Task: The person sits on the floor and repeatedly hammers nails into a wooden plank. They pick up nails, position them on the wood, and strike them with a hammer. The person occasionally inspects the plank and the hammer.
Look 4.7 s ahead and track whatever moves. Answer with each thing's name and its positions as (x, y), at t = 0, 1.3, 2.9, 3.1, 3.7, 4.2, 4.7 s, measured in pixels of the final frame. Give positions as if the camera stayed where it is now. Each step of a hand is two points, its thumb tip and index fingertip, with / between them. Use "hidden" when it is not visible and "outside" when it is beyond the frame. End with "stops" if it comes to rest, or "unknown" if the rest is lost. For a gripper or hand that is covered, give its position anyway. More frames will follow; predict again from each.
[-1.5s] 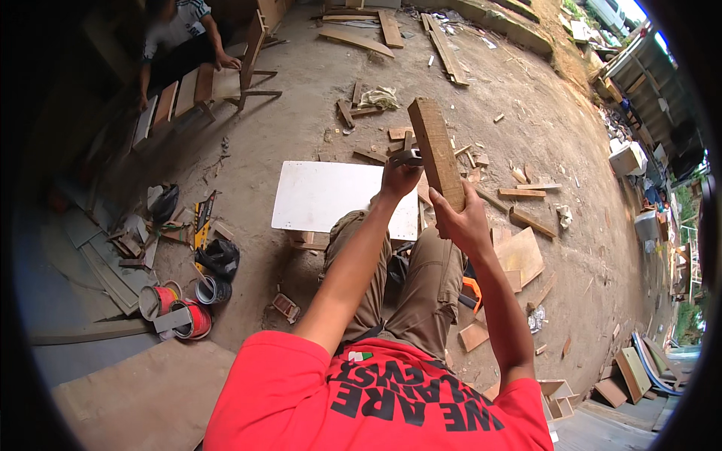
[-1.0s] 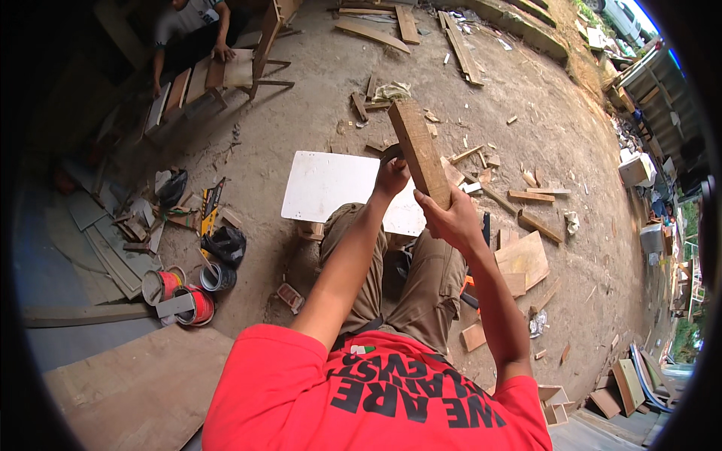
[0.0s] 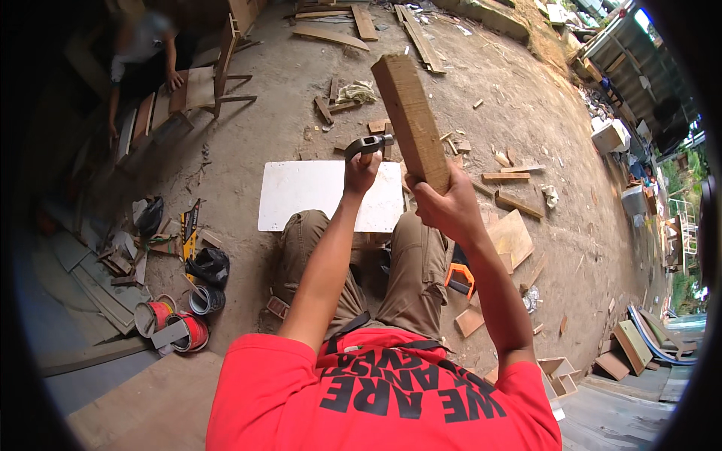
thick wooden block: (412, 126) (603, 123) (408, 152) (572, 126) (449, 157) (367, 184) (359, 188)
claw hammer with reddish-brown handle: (365, 156) (363, 167) (374, 171) (373, 170) (362, 194) (346, 217) (374, 260)
left hand: (379, 154)/(379, 161) (374, 165)/(371, 167) (386, 167)/(383, 170) (379, 168)/(377, 170) (382, 189)/(380, 188) (369, 207)/(358, 226) (393, 249)/(386, 264)
right hand: (415, 183)/(418, 177) (528, 151)/(520, 133) (414, 190)/(418, 189) (488, 152)/(486, 123) (424, 190)/(431, 198) (381, 185)/(400, 176) (366, 214)/(383, 211)

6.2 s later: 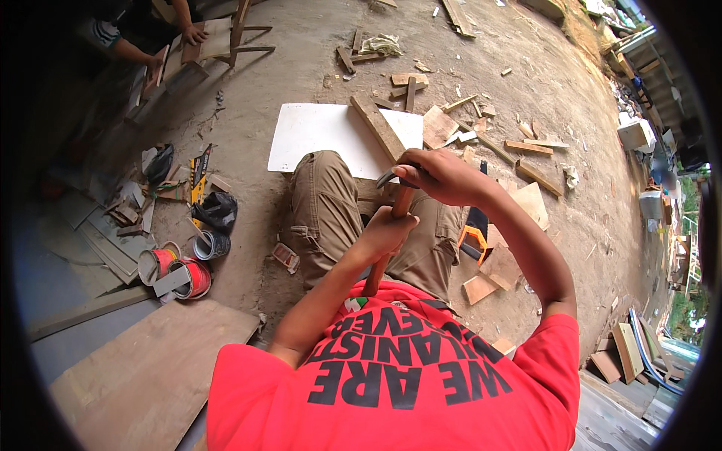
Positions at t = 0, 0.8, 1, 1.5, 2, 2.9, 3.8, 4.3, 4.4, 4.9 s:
claw hammer with reddish-brown handle: (394, 223) (382, 227) (381, 225) (367, 222) (371, 239) (360, 222) (368, 135) (375, 137) (373, 138) (365, 137)
left hand: (416, 218)/(406, 230) (395, 210)/(393, 205) (349, 171)/(359, 167) (358, 159)/(362, 172) (363, 182)/(364, 196) (358, 172)/(351, 179) (378, 132)/(369, 117) (378, 135)/(370, 121) (379, 135)/(372, 122) (369, 137)/(362, 126)
right hand: (399, 173)/(404, 171) (386, 191)/(390, 174) (381, 192)/(382, 173) (365, 193)/(367, 167) (370, 213)/(373, 190) (358, 217)/(355, 222) (366, 146)/(366, 133) (379, 128)/(377, 115) (376, 128)/(376, 116) (409, 121)/(416, 105)

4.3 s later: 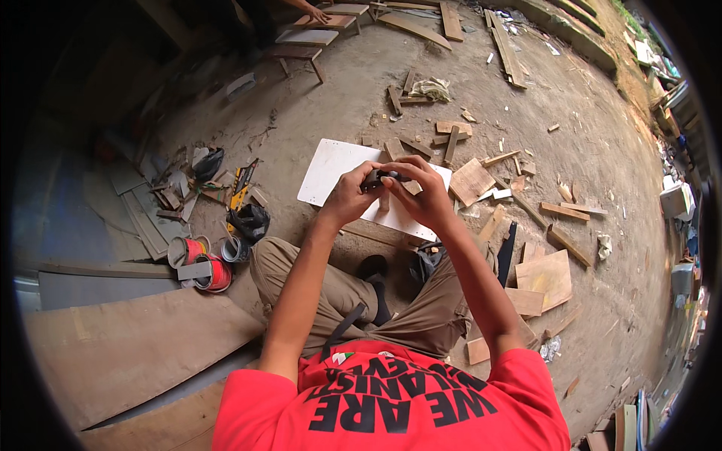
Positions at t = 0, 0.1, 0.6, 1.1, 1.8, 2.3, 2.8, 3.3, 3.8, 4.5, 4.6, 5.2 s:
thick wooden block: (399, 160) (399, 160) (399, 160) (428, 179) (454, 210) (468, 228) stops
claw hammer with reddish-brown handle: (385, 189) (383, 190) (378, 188) (368, 183) (376, 181) (375, 187) (373, 186) (374, 186) (376, 185) (366, 186) stops
left hand: (390, 187)/(386, 172) (390, 187)/(387, 173) (382, 188)/(377, 176) (371, 176)/(361, 169) (373, 178)/(364, 169) (380, 180)/(371, 165) (376, 183)/(372, 165) (376, 184)/(374, 169) (378, 183)/(373, 169) (369, 188)/(363, 171) (371, 187)/(366, 170) (370, 187)/(366, 158)
right hand: (387, 182)/(387, 169) (384, 182)/(386, 170) (426, 176)/(437, 160) (442, 215)/(454, 196) (459, 190)/(490, 196) (374, 173)/(382, 161) (377, 171)/(382, 162) (380, 171)/(388, 156) (372, 189)/(376, 182) (368, 194)/(368, 181) (367, 199)/(370, 180) (380, 172)/(369, 178)

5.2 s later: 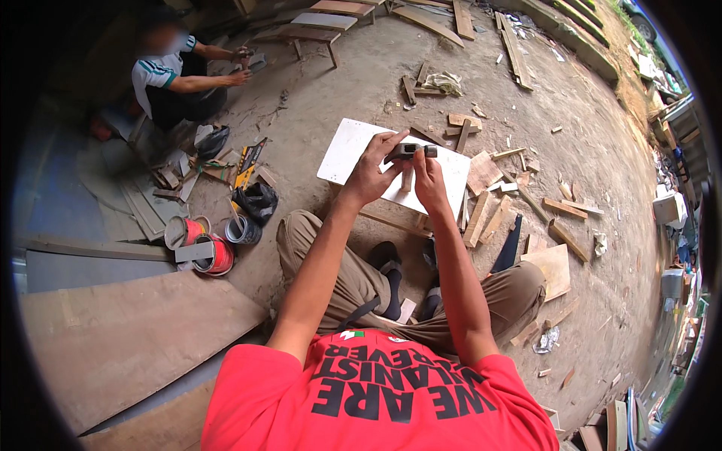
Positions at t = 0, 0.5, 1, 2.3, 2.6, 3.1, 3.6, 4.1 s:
claw hammer with reddish-brown handle: (407, 165) (406, 162) (401, 143) (386, 137) (391, 154) (413, 146) (436, 165) (437, 170)
claw hammer with pale handle: hidden (266, 103) (266, 103) (284, 127) (282, 131) (282, 128) (361, 136) (411, 166)
left hand: (408, 163)/(408, 135) (401, 167)/(398, 141) (396, 153)/(389, 130) (297, 137)/(284, 129) (298, 138)/(288, 129) (278, 116)/(278, 125) (352, 108)/(349, 111) (405, 141)/(417, 131)
right hand: (419, 150)/(403, 156) (412, 148)/(397, 159) (401, 128)/(393, 142) (374, 117)/(380, 138) (371, 139)/(382, 158) (406, 123)/(406, 134) (450, 133)/(434, 143) (444, 145)/(433, 148)

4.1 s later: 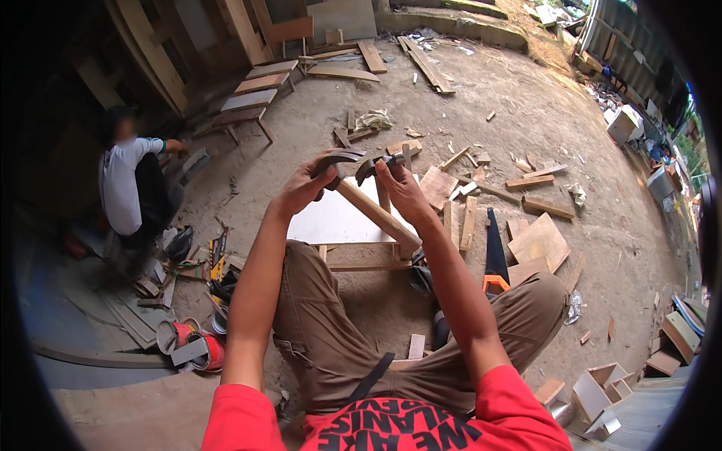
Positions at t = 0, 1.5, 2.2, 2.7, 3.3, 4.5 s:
claw hammer with pale handle: (359, 197) (393, 198) (428, 155) (547, 200) (424, 170) (427, 170)
left hand: (338, 170)/(349, 160) (371, 158)/(373, 167) (387, 163)/(379, 143) (398, 180)/(393, 168) stops
right hand: (379, 163)/(371, 172) (388, 212)/(398, 213) (424, 181)/(427, 187) (535, 201)/(530, 209) (425, 192)/(435, 181) (427, 191)/(441, 188)

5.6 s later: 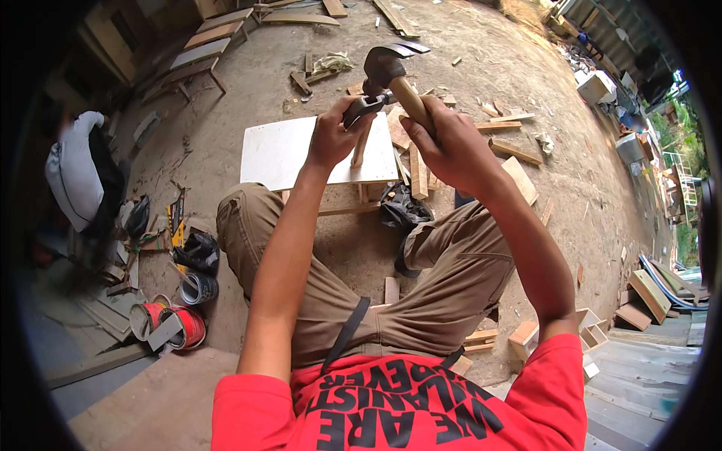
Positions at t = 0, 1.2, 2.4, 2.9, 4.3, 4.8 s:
claw hammer with reddish-brown handle: (362, 130) (365, 131) (366, 132) (366, 131) (353, 127) (351, 147)
claw hammer with pale handle: (410, 99) (408, 99) (411, 94) (413, 95) (427, 116) (431, 150)
left hand: (373, 116)/(363, 104) (377, 114)/(368, 106) (383, 118)/(372, 111) (380, 113)/(370, 108) (349, 104)/(340, 104) (303, 152)/(316, 147)
right hand: (405, 123)/(418, 123) (411, 119)/(424, 119) (409, 119)/(422, 119) (411, 122)/(423, 123) (409, 130)/(419, 137) (409, 157)/(421, 167)

